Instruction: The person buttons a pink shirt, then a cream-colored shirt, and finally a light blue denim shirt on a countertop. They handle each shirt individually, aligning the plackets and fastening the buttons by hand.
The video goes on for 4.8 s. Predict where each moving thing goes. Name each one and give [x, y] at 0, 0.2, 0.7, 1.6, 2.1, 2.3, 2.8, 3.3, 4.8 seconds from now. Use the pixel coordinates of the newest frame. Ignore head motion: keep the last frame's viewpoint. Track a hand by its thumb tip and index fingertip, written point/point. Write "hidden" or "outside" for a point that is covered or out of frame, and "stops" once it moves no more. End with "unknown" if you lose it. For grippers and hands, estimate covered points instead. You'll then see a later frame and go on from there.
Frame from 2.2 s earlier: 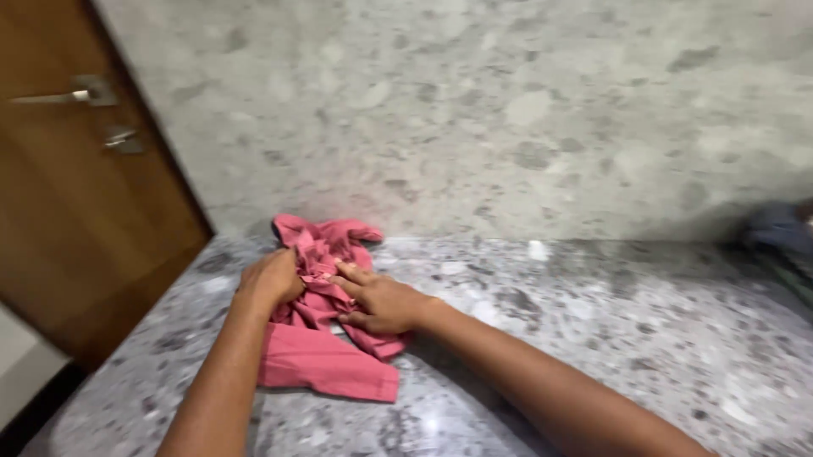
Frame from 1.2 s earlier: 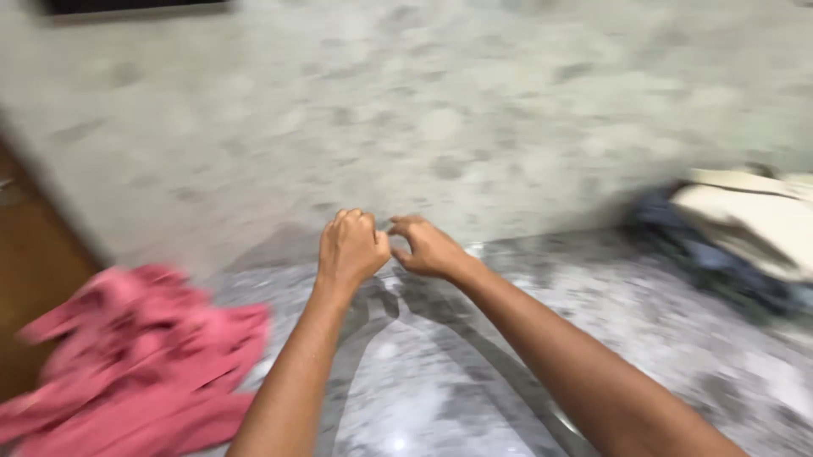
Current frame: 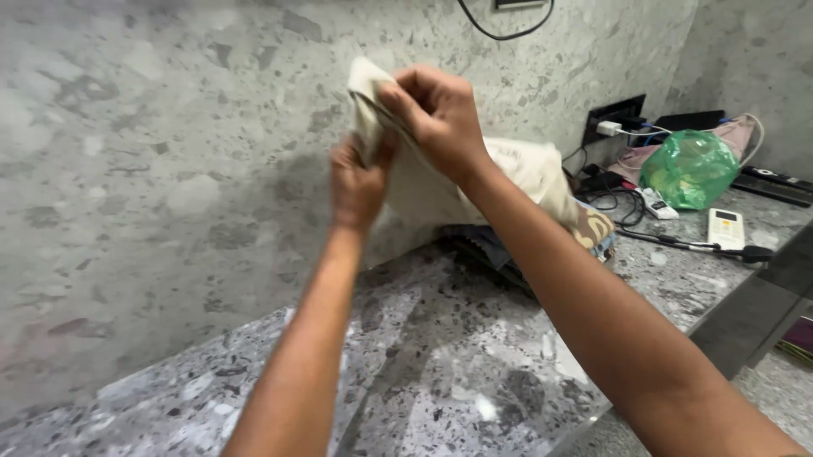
cream button-up shirt: [445, 171] [317, 227] [183, 435] [177, 435] [176, 445] [175, 442] [174, 439] [170, 443] [148, 456]
left hand: [397, 136]/[397, 139] [269, 36]/[267, 38] [156, 326]/[116, 334] [262, 325]/[253, 319] [249, 315]/[244, 316] [244, 316]/[238, 314] [243, 307]/[239, 309] [251, 308]/[240, 308] [242, 334]/[243, 322]
right hand: [387, 93]/[386, 97] [364, 59]/[342, 16] [297, 267]/[303, 251] [293, 280]/[287, 262] [253, 303]/[260, 316] [252, 309]/[263, 317] [254, 308]/[265, 313] [259, 305]/[268, 307] [288, 265]/[284, 274]

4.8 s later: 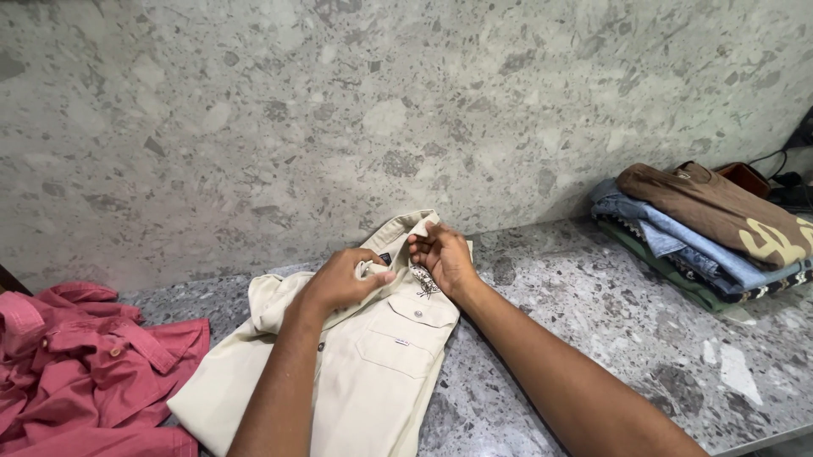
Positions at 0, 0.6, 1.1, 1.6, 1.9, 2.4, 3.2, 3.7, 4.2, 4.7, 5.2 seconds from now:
left hand: [385, 274]/[385, 264] [377, 251]/[370, 265] [376, 242]/[372, 258] [380, 257]/[376, 248] [364, 259]/[368, 244] [379, 252]/[371, 252] [380, 258]/[376, 261] [382, 255]/[380, 261] [362, 280]/[373, 269] [367, 301]/[364, 278] [363, 261]/[358, 263]
right hand: [430, 223]/[423, 231] [371, 268]/[387, 279] [376, 256]/[380, 263] [385, 257]/[387, 266] [386, 255]/[386, 262] [385, 253]/[386, 266] [389, 253]/[390, 262] [387, 256]/[386, 263] [393, 246]/[392, 254] [394, 238]/[393, 248] [359, 272]/[373, 286]

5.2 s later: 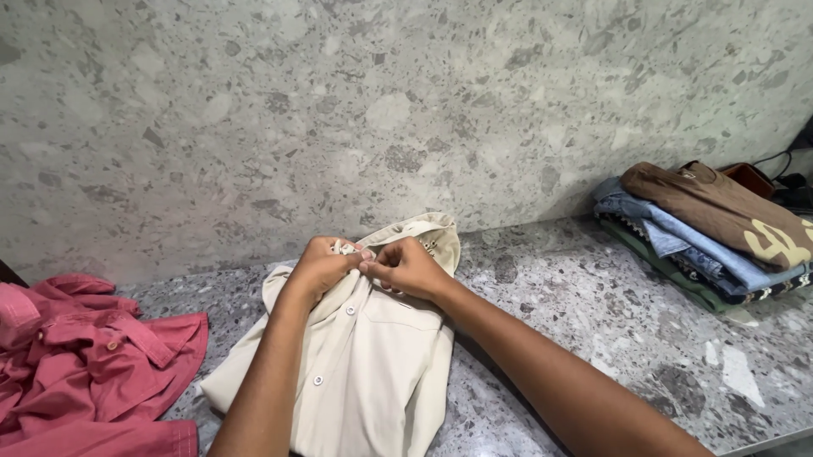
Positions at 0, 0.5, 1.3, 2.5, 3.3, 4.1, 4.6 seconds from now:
cream button-up shirt: [346, 340] [347, 341] [346, 338] [348, 334] [357, 323] [377, 322] [382, 317]
left hand: [365, 255]/[361, 257] [367, 273]/[374, 259] [378, 261]/[373, 260] [368, 262]/[364, 268] [373, 270]/[368, 262] [388, 293]/[382, 280] [383, 280]/[377, 277]
right hand: [362, 266]/[375, 280] [365, 256]/[380, 280] [385, 261]/[383, 266] [375, 265]/[380, 273] [410, 230]/[406, 244] [389, 227]/[397, 238] [407, 317]/[410, 318]

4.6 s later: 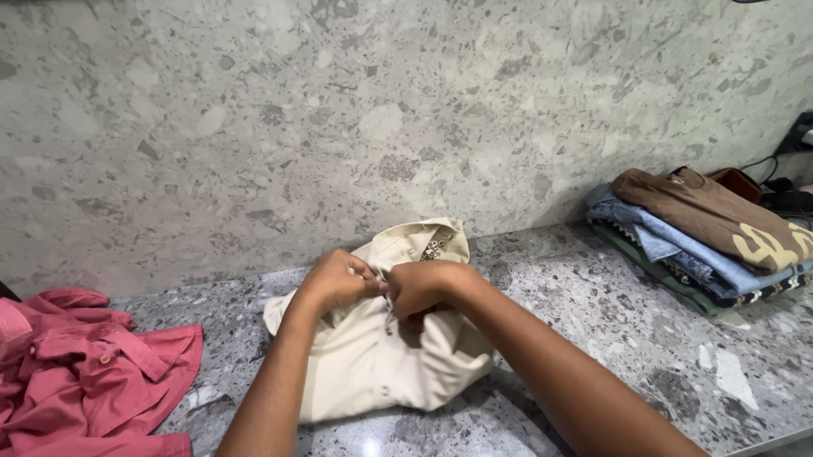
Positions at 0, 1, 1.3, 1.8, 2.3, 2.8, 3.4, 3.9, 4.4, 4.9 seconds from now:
cream button-up shirt: [379, 324] [386, 323] [388, 321] [389, 316] [383, 298] [382, 298] [382, 299] [384, 301] [381, 298] [376, 296]
left hand: [379, 286]/[373, 284] [386, 280]/[383, 280] [371, 276]/[380, 269] [407, 322]/[407, 300] [383, 256]/[382, 243] [386, 255]/[389, 259] [388, 262]/[386, 269] [388, 258]/[392, 265] [383, 256]/[386, 262] [380, 257]/[383, 263]
right hand: [403, 323]/[406, 323] [400, 266]/[401, 274] [405, 255]/[409, 265] [413, 237]/[414, 248] [383, 259]/[404, 266] [390, 259]/[403, 257] [397, 258]/[403, 271] [399, 258]/[415, 266] [397, 258]/[401, 263] [389, 261]/[393, 271]

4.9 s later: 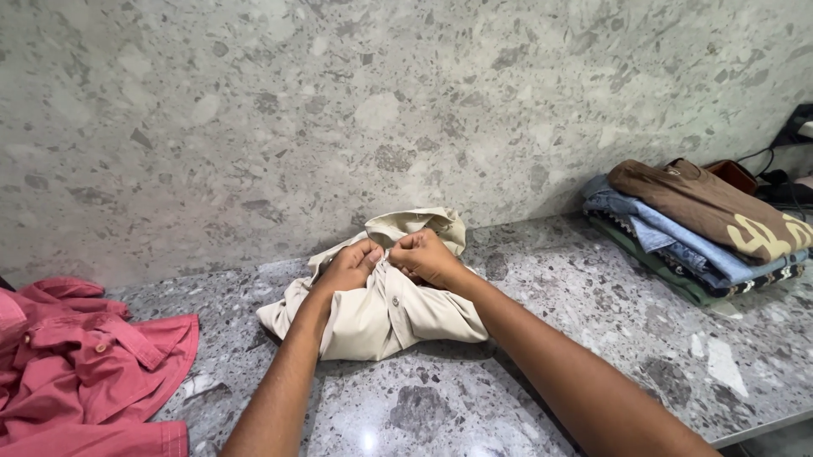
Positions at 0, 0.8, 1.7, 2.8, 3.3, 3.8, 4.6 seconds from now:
left hand: [382, 252]/[385, 258] [390, 257]/[391, 257] [398, 292]/[393, 266] [382, 260]/[388, 249] [401, 270]/[393, 261] [400, 265]/[399, 263] [421, 283]/[406, 272]
right hand: [391, 256]/[395, 265] [400, 249]/[402, 261] [406, 221]/[413, 236] [402, 251]/[412, 263] [399, 258]/[404, 266] [407, 263]/[409, 266] [426, 214]/[423, 222]

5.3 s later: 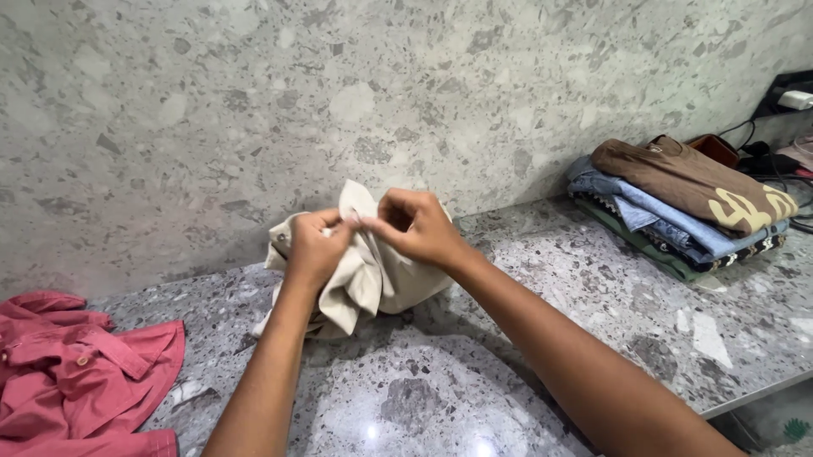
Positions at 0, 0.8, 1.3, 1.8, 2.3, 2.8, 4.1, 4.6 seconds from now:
cream button-up shirt: [363, 264] [362, 273] [365, 276] [364, 276] [376, 330] [266, 319] outside hidden
brown printed T-shirt: [691, 183] [691, 183] [691, 183] [691, 183] [691, 183] [691, 183] [691, 183] [665, 190]
left hand: [361, 226]/[364, 222] [382, 253]/[376, 257] [368, 255]/[369, 252] [357, 295]/[361, 269] [338, 289]/[307, 257] [209, 256]/[207, 233] [204, 231]/[191, 232] [550, 204]/[555, 188]
right hand: [369, 220]/[385, 224] [375, 247]/[382, 234] [401, 237]/[406, 247] [447, 181]/[441, 180] [379, 296]/[374, 256] [258, 248]/[263, 251] [234, 255]/[223, 229] [584, 188]/[601, 177]

